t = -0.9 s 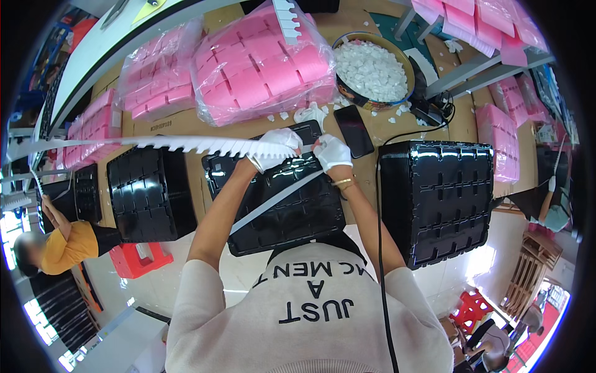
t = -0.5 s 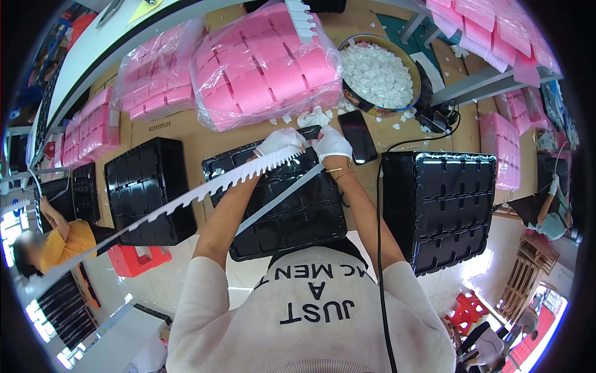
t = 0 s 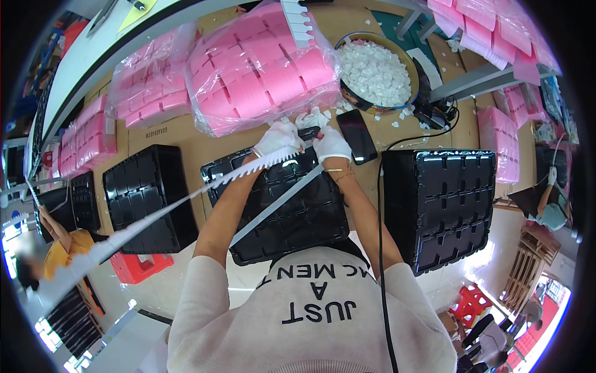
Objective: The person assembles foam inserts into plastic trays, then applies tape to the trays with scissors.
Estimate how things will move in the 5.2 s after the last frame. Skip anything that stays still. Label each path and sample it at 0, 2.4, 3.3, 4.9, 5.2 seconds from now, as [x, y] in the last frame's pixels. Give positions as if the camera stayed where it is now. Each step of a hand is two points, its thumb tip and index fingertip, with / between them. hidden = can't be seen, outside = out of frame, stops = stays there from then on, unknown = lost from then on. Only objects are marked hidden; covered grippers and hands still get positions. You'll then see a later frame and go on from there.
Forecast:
white toothed tape strip: [205, 189] [200, 122] [142, 185] [111, 210] [111, 210]
pink slotted foam sheet: [261, 65] [261, 65] [261, 65] [252, 59] [249, 57]
left hand: [298, 151]/[300, 150] [302, 140]/[303, 138] [156, 259]/[154, 254] [248, 114]/[215, 98] [220, 106]/[193, 96]
right hand: [313, 140]/[321, 135] [327, 145]/[322, 141] [264, 127]/[261, 121] [292, 39]/[298, 38] [301, 41]/[305, 38]

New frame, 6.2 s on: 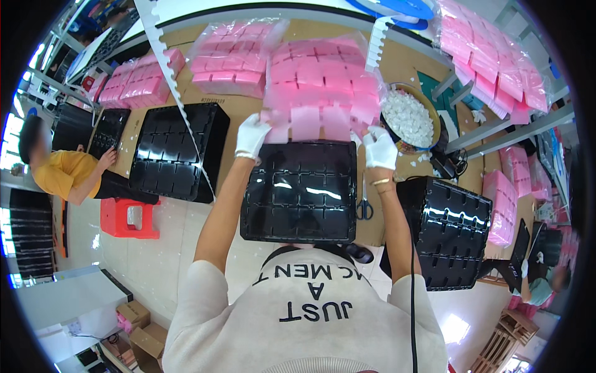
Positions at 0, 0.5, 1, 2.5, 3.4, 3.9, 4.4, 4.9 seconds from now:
black plastic tray: [300, 191] [300, 191] [300, 191] [300, 191] [300, 193] [279, 190] [146, 162] [173, 154]
pink slotted foam sheet: [319, 103] [299, 170] [297, 186] [299, 189] [299, 191] [283, 181] hidden hidden
left hand: [270, 125]/[267, 121] [252, 202]/[250, 194] [251, 221]/[250, 212] [274, 164]/[263, 146] [276, 248]/[277, 221] [195, 220]/[199, 209] [151, 201]/[146, 206] [170, 186]/[163, 199]
right hand: [366, 133]/[369, 128] [335, 202]/[339, 201] [335, 219]/[338, 217] [321, 160]/[335, 145] [336, 246]/[333, 239] [358, 231]/[386, 212] [316, 167]/[313, 143] [328, 175]/[329, 159]

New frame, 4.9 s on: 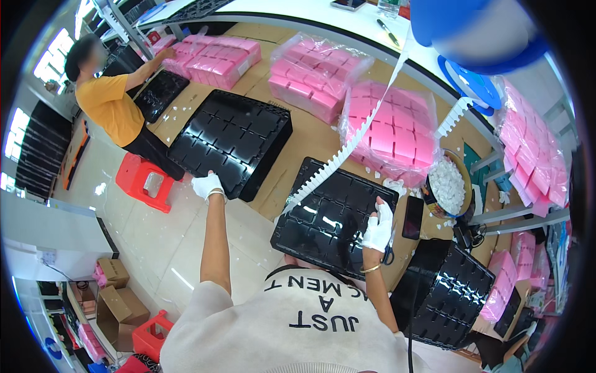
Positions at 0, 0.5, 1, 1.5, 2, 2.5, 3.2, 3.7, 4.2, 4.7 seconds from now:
white toothed tape strip: [352, 145] [352, 145] [343, 202] [287, 184] [282, 176] [269, 186] [261, 169] [262, 172] [277, 174] [252, 190]
left hand: [211, 169]/[199, 178] [214, 171]/[200, 170] [276, 224]/[283, 212] [287, 222]/[287, 228] [277, 215]/[281, 217] [260, 227]/[257, 231] [257, 256]/[253, 255] [274, 251]/[268, 251] [277, 245]/[274, 246] [275, 242]/[275, 237]
right hand: [374, 215]/[379, 201] [354, 215]/[354, 201] [300, 227]/[291, 219] [307, 210]/[299, 208] [294, 236]/[294, 235] [308, 200]/[308, 199] [316, 165]/[319, 166] [316, 167]/[318, 167] [296, 222]/[297, 220] [288, 248]/[290, 245]

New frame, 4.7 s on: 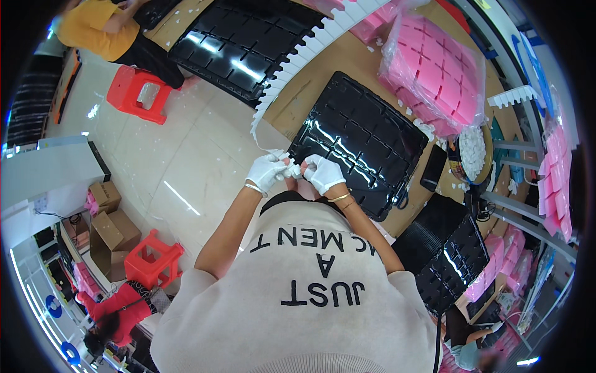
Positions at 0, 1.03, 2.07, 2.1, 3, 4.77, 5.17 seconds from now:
white toothed tape strip: [268, 98] [314, 127] [317, 120] [319, 121] [317, 128] [379, 86] [376, 91]
left hand: [287, 161]/[287, 155] [278, 175]/[274, 177] [295, 174]/[295, 171] [298, 175]/[298, 172] [316, 182]/[314, 186] [385, 196]/[387, 194] [378, 195]/[382, 198]
right hand: [303, 170]/[304, 166] [304, 157]/[309, 155] [308, 184]/[310, 182] [309, 184]/[311, 182] [356, 198]/[356, 197] [393, 167]/[389, 165] [385, 206]/[379, 210]

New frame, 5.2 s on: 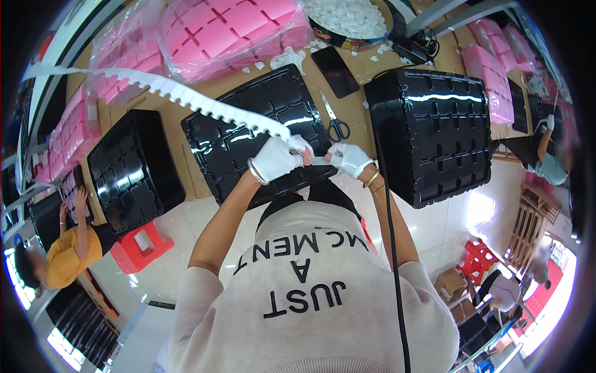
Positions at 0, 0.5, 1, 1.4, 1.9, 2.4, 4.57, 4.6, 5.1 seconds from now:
white toothed tape strip: [205, 105] [213, 147] [197, 178] [190, 186] [187, 199] [157, 152] [106, 160] stops
pink slotted foam sheet: [228, 21] [228, 21] [228, 21] [228, 21] [228, 21] [228, 21] [217, 14] [219, 13] [224, 15]
left hand: [302, 163]/[309, 160] [315, 170]/[313, 168] [312, 170]/[306, 167] [306, 164]/[305, 162] [298, 173]/[296, 171] [263, 171]/[266, 174] [199, 59]/[188, 49] [200, 63]/[190, 52] [194, 71]/[194, 63]
right hand: [323, 158]/[328, 162] [323, 160]/[332, 158] [322, 162]/[331, 157] [312, 168]/[313, 167] [314, 174]/[316, 168] [283, 159]/[284, 157] [284, 13]/[278, 5] [287, 13]/[279, 4] [285, 11]/[282, 9]

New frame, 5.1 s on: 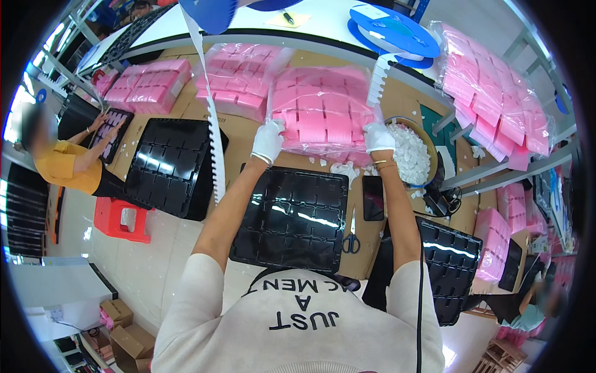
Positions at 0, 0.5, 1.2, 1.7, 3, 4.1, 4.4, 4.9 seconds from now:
black plastic tray: [292, 218] [292, 218] [292, 218] [292, 218] [292, 218] [292, 218] [288, 220] [277, 219]
pink slotted foam sheet: [321, 107] [321, 108] [315, 120] [298, 195] [288, 217] [287, 217] [288, 219] [276, 215]
left hand: [276, 135]/[280, 129] [290, 138]/[284, 121] [261, 138]/[267, 128] [244, 218]/[248, 217] [286, 213]/[275, 194] [263, 262]/[256, 239] [250, 269]/[245, 244] [241, 253]/[244, 236]
right hand: [363, 131]/[361, 128] [365, 112]/[367, 110] [360, 144]/[363, 141] [335, 232]/[335, 229] [292, 216]/[304, 196] [309, 274]/[314, 253] [328, 274]/[320, 263] [321, 270]/[310, 262]

